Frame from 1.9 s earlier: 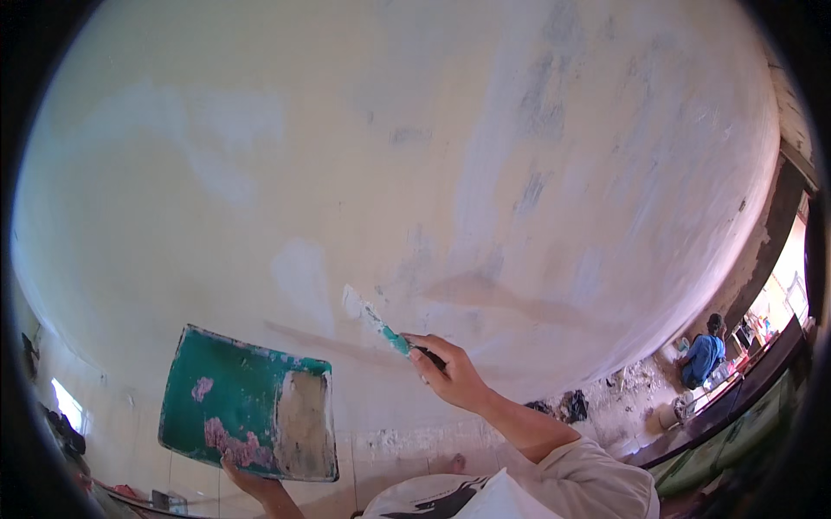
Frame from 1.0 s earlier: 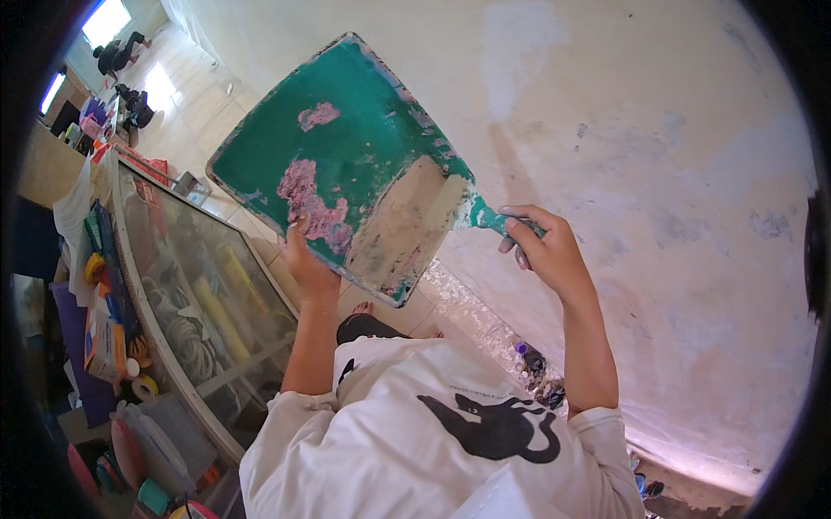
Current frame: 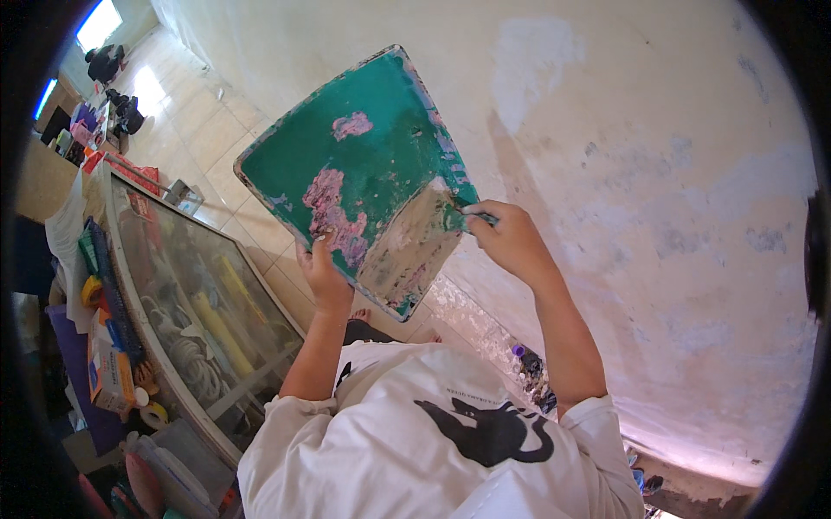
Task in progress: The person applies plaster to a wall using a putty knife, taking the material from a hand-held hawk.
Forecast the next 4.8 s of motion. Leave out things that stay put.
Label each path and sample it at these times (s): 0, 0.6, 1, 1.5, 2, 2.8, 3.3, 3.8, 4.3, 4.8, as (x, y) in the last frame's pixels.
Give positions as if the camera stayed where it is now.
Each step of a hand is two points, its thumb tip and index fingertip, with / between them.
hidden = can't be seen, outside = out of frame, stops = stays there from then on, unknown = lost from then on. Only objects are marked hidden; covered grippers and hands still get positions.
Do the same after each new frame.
green plaster tray: (358, 179) (365, 187) (368, 178) (366, 183) (375, 185) (384, 180) stops
green-handled putty knife: (454, 214) (480, 229) (482, 223) (467, 227) (474, 234) (796, 291) hidden hidden (791, 253) (776, 240)
left hand: (321, 236)/(318, 220) (313, 227)/(323, 205) (310, 230)/(318, 211) (312, 233)/(319, 216) (311, 223)/(321, 201) (309, 208)/(322, 180) unknown
right hand: (473, 222)/(471, 216) (517, 248)/(504, 249) (504, 227)/(502, 228) (491, 236)/(486, 230) (505, 260)/(492, 257) (783, 341)/(784, 310) unknown

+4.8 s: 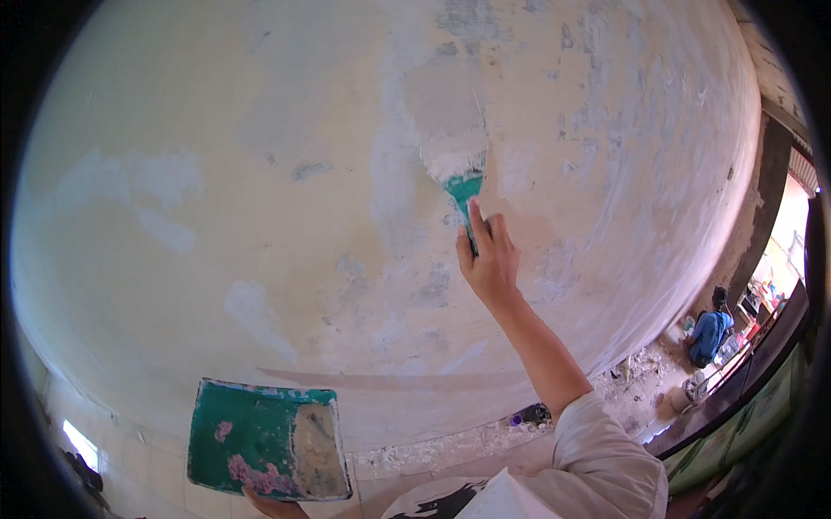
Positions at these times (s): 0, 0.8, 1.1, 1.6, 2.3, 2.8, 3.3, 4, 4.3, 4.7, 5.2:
green-handled putty knife: (462, 188) (449, 141) (453, 205) (460, 190) (442, 185) (481, 35) (498, 75) (500, 48) (463, 139) (412, 323) (334, 412)
right hand: (465, 230)/(474, 198) (450, 192)/(462, 156) (454, 247)/(463, 216) (460, 232)/(470, 202) (442, 229)/(450, 195) (481, 75)/(494, 47) (504, 121)/(512, 93) (502, 92)/(511, 63) (469, 185)/(477, 151) (449, 342)/(436, 327) (340, 403)/(345, 404)

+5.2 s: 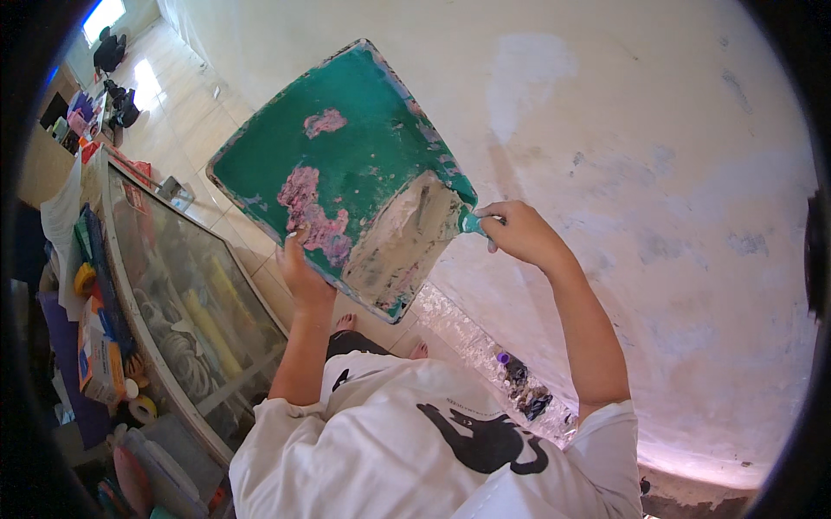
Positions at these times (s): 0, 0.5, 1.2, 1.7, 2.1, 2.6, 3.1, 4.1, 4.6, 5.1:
green-handled putty knife: (466, 222) (434, 218) (468, 233) (727, 216) hidden hidden hidden hidden hidden hidden
left hand: (295, 230)/(305, 214) (296, 236)/(302, 222) (297, 229)/(303, 219) (273, 226)/(288, 204) (280, 215)/(294, 194) unknown
right hand: (486, 223)/(481, 225) (451, 230)/(449, 226) (496, 249)/(482, 247) (733, 263)/(716, 241) unknown

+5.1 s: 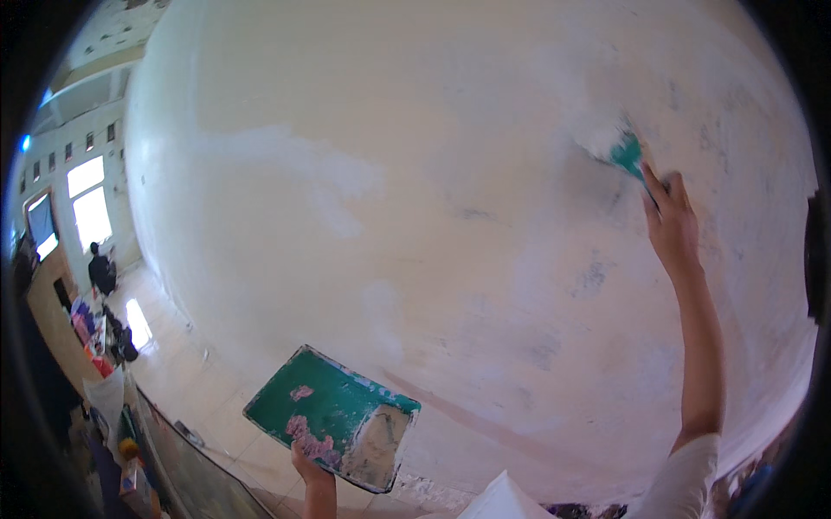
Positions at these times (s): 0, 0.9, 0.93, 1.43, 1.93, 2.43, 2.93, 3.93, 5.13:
green-handled putty knife: (627, 154) (677, 206) (673, 190) (652, 92) (673, 113) (629, 216) (647, 190) (629, 258) (419, 421)
left hand: (297, 440)/(306, 425) (294, 448)/(301, 434) (292, 449)/(300, 435) (297, 438)/(300, 421) (302, 434)/(301, 422) (320, 435)/(308, 425) (312, 432)/(306, 421) (290, 444)/(297, 429) (304, 450)/(309, 434)
right hand: (652, 199)/(648, 167) (684, 238)/(686, 208) (685, 230)/(687, 200) (668, 128)/(667, 102) (681, 155)/(685, 127) (626, 258)/(642, 223) (639, 236)/(657, 204) (608, 302)/(626, 270) (442, 428)/(441, 417)

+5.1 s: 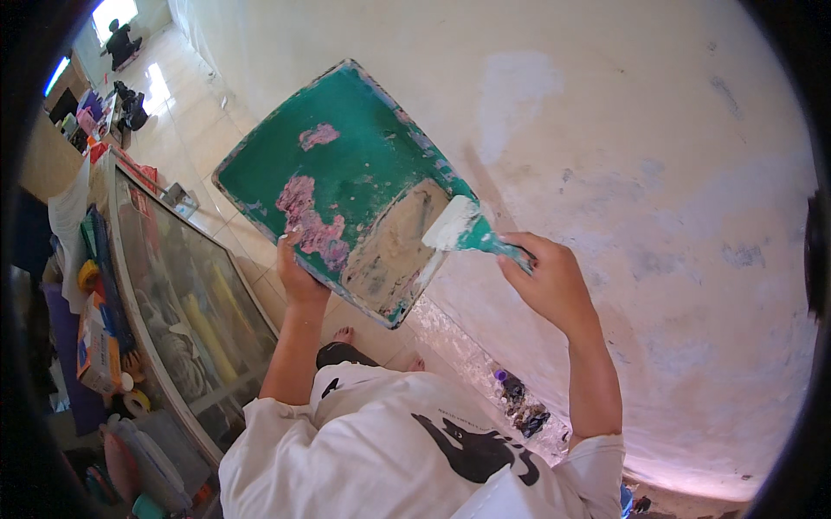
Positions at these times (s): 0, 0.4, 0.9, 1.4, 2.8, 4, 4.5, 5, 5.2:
green-handled putty knife: (479, 236) (430, 226) (430, 224) (440, 230) (741, 298) (715, 294) (758, 301) (700, 269) (711, 285)
left hand: (295, 232)/(310, 205) (299, 234)/(312, 213) (299, 232)/(313, 212) (298, 233)/(312, 213) (280, 230)/(300, 211) (276, 233)/(298, 207) (285, 235)/(298, 205) (276, 230)/(300, 204) (277, 228)/(297, 201)
right hand: (508, 262)/(509, 244) (447, 235)/(448, 219) (452, 241)/(455, 219) (465, 248)/(467, 225) (733, 341)/(727, 322) (712, 323)/(701, 320) (725, 331)/(753, 326) (659, 294)/(697, 289) (670, 301)/(707, 301)

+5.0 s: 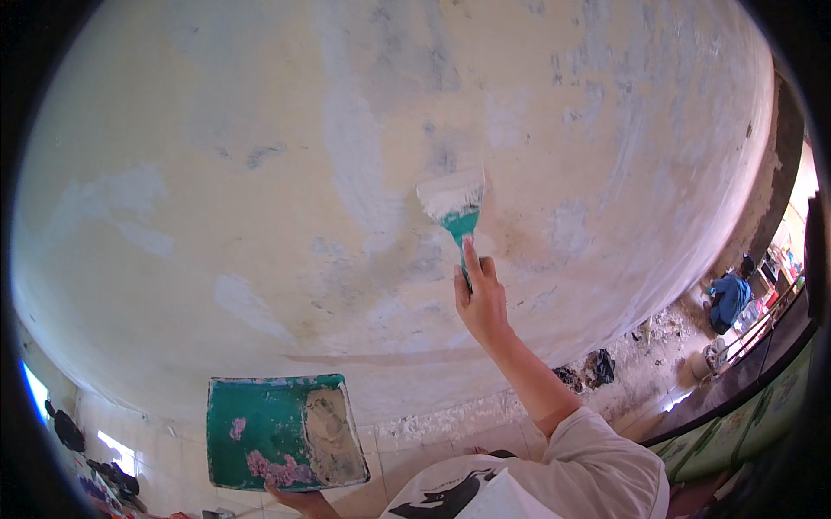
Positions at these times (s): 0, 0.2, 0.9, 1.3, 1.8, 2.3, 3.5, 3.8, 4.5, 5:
green-handled putty knife: (458, 223) (470, 222) (462, 184) (463, 224) (449, 234) (464, 204) (337, 403) (332, 395) (328, 399) (331, 403)
left hand: (262, 479)/(263, 457) (265, 477)/(262, 456) (266, 475)/(264, 455) (274, 472)/(261, 455) (268, 478)/(259, 457) (270, 477)/(265, 456) (292, 478)/(287, 466) (287, 477)/(282, 461) (293, 478)/(287, 465) (300, 480)/(297, 474)
right hand: (460, 273)/(470, 236) (464, 270)/(478, 235) (456, 243)/(473, 204) (459, 270)/(473, 235) (451, 282)/(459, 250) (460, 261)/(472, 225) (342, 394)/(349, 392) (338, 393)/(344, 386) (332, 390)/(346, 391) (338, 390)/(346, 394)

